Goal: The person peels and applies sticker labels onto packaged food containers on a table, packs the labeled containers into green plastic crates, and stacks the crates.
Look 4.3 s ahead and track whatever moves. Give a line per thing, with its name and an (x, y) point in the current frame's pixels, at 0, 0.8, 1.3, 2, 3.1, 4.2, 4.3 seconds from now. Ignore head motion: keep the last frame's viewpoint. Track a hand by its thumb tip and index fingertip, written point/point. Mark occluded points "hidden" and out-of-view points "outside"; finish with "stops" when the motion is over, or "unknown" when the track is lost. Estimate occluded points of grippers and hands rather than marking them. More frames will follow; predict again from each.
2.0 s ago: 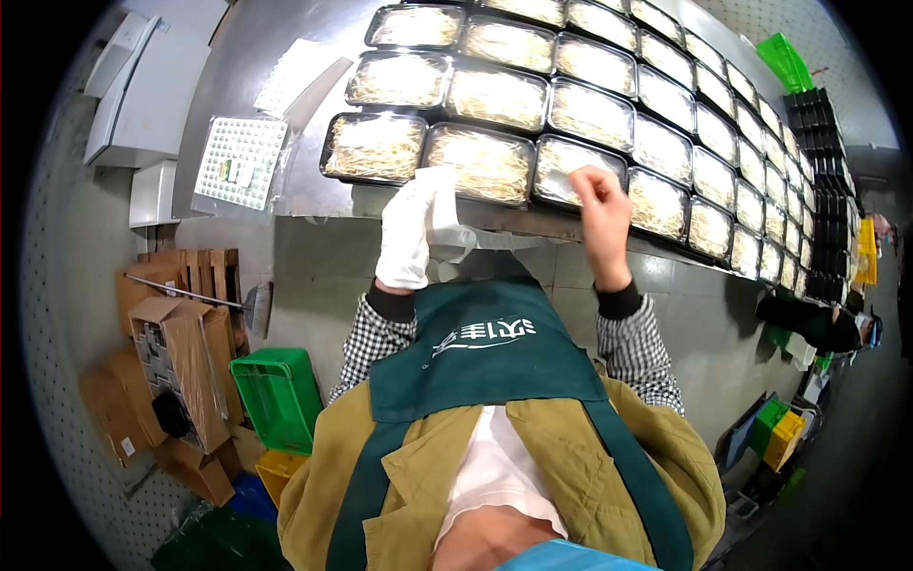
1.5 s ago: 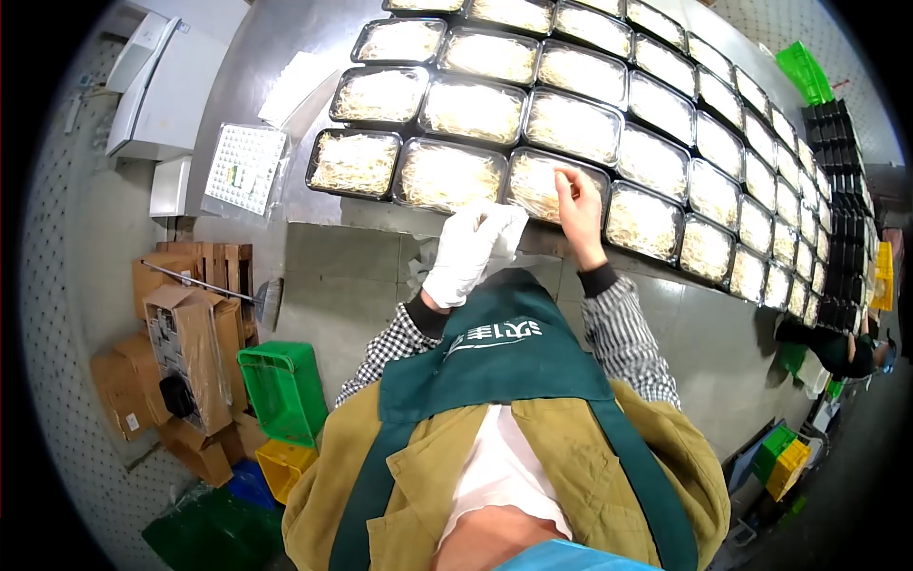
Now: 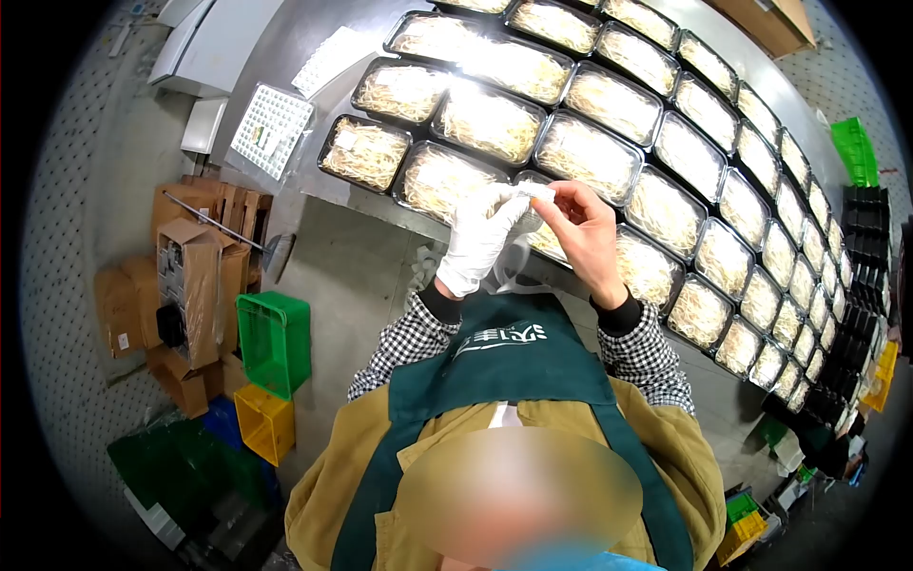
white sticker label strip: (525, 214) (520, 181) (524, 191) (493, 231) (538, 293) (664, 293) (677, 275)
small white sticker label: (536, 190) (575, 145) stops
left hand: (526, 208)/(530, 199) (514, 141)/(509, 152) (518, 161)/(519, 157) (477, 214)/(480, 211) (509, 275)/(514, 277) (658, 283)/(658, 262) (674, 260)/(676, 259)
right hand: (539, 206)/(544, 195) (572, 114)/(569, 112) (634, 49)/(637, 57) (503, 214)/(498, 210) (629, 35)/(630, 34) (712, 55)/(720, 57) (711, 64)/(710, 63)

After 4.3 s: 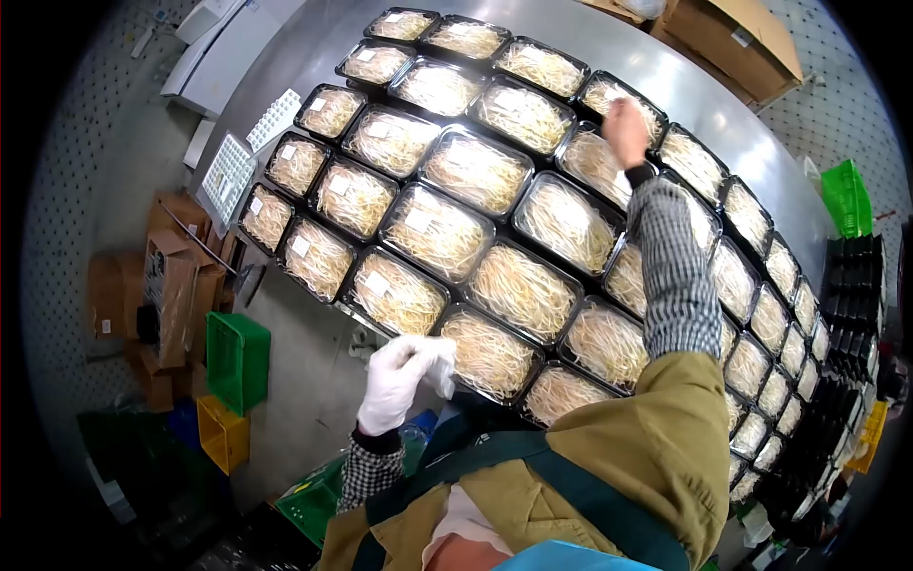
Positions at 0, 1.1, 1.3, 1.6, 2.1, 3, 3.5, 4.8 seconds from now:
white sticker label strip: (441, 368) (477, 384) (486, 402) (466, 429) (450, 448) (409, 488) (474, 494) (575, 453)
left hand: (436, 353)/(445, 351) (477, 354)/(467, 378) (498, 382)/(503, 373) (462, 408)/(466, 398) (460, 432)/(466, 428) (407, 465)/(416, 459) (489, 486)/(493, 482) (587, 446)/(584, 443)
right hand: (612, 105)/(614, 105) (493, 368)/(487, 363) (567, 222)/(570, 224) (563, 207)/(579, 209) (525, 293)/(535, 293) (467, 344)/(482, 340) (567, 421)/(571, 422) (597, 440)/(590, 435)

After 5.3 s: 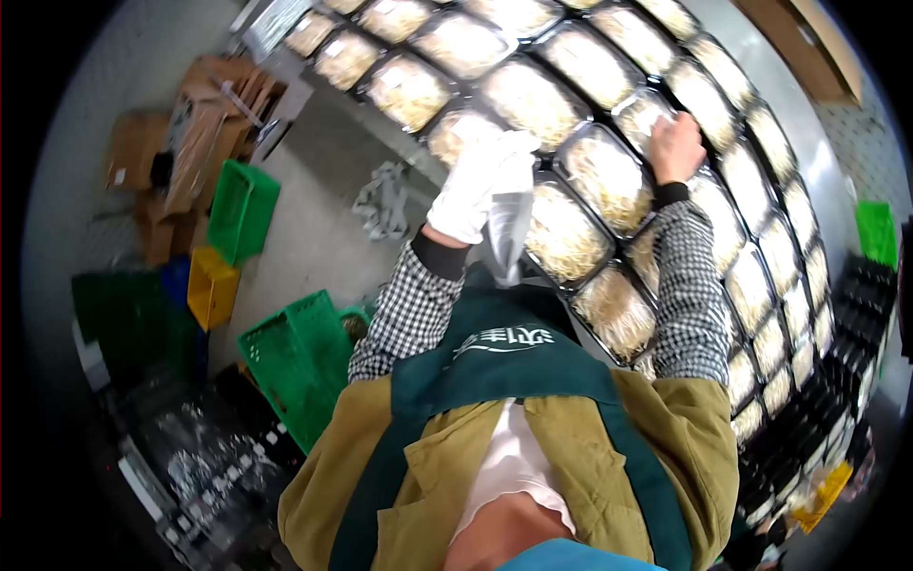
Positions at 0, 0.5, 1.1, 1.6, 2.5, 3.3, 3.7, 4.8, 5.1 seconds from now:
white sticker label strip: (509, 221) (535, 195) (418, 252) (293, 360) (539, 317) (637, 249) (663, 280) (669, 274) (674, 303)
left hand: (516, 165)/(532, 144) (547, 164)/(551, 148) (336, 236)/(342, 213) (223, 394)/(230, 383) (546, 297)/(559, 283) (647, 227)/(636, 239) (682, 258)/(679, 245) (688, 257)/(687, 226) (694, 288)/(695, 271)
right hand: (660, 118)/(676, 118) (568, 162)/(566, 160) (696, 78)/(714, 82) (685, 146)/(692, 138) (745, 95)/(746, 102) (658, 239)/(651, 237) (773, 122)/(778, 128) (700, 245)/(691, 242) (750, 169)/(757, 174)

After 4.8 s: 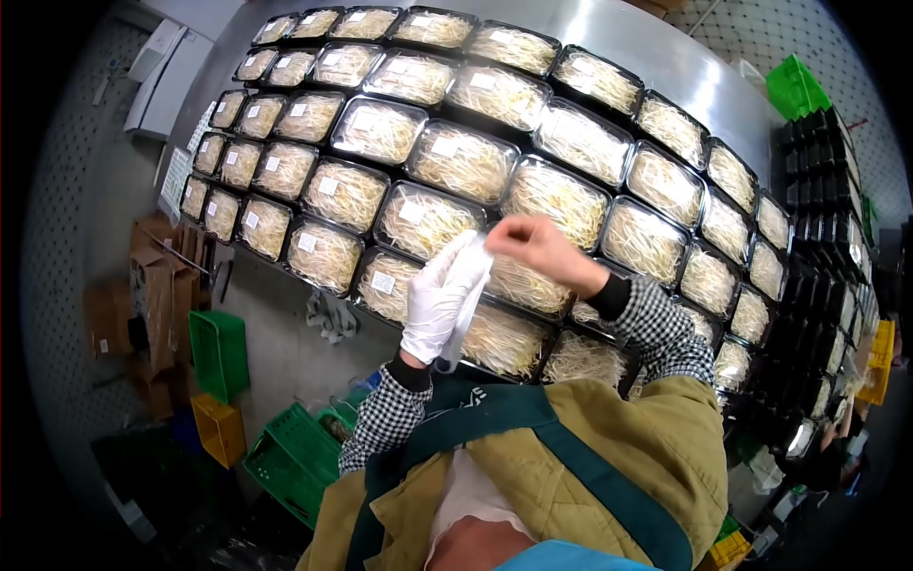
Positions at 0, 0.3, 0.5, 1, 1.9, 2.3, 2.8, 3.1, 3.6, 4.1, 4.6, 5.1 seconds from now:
white sticker label strip: (468, 293) (478, 319) (469, 324) (484, 337) (442, 400) (446, 434) (485, 438) (513, 463) (577, 444) (601, 390) (635, 398) (657, 390)
left hand: (477, 267)/(470, 237) (492, 294)/(498, 275) (479, 283)/(483, 275) (502, 301)/(511, 293) (447, 380)/(454, 373) (456, 415)/(462, 411) (488, 428)/(481, 430) (532, 456)/(540, 450) (593, 432)/(594, 427) (608, 375)/(606, 371) (648, 371)/(652, 365) (677, 369)/(677, 359)
right hand: (493, 246)/(488, 248) (571, 124)/(584, 123) (583, 127)/(592, 115) (544, 189)/(561, 193) (517, 273)/(527, 265) (483, 334)/(494, 333) (509, 427)/(509, 425) (577, 360)/(591, 360) (631, 335)/(632, 336) (619, 380)/(614, 378) (650, 227)/(660, 225) (681, 186)/(677, 190)

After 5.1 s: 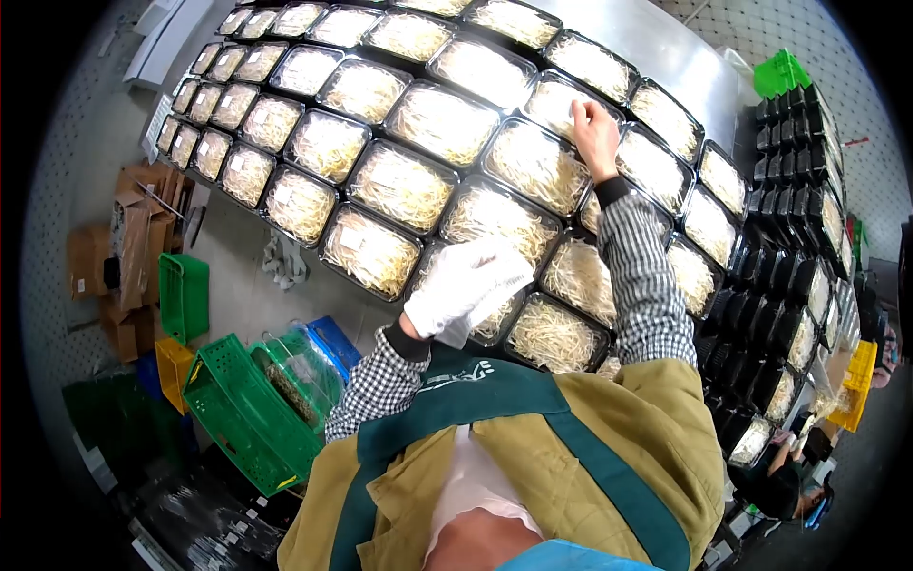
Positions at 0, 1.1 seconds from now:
white sticker label strip: (492, 297) (480, 259)
left hand: (518, 273)/(525, 265) (488, 234)/(496, 229)
right hand: (575, 103)/(577, 112) (598, 50)/(610, 46)

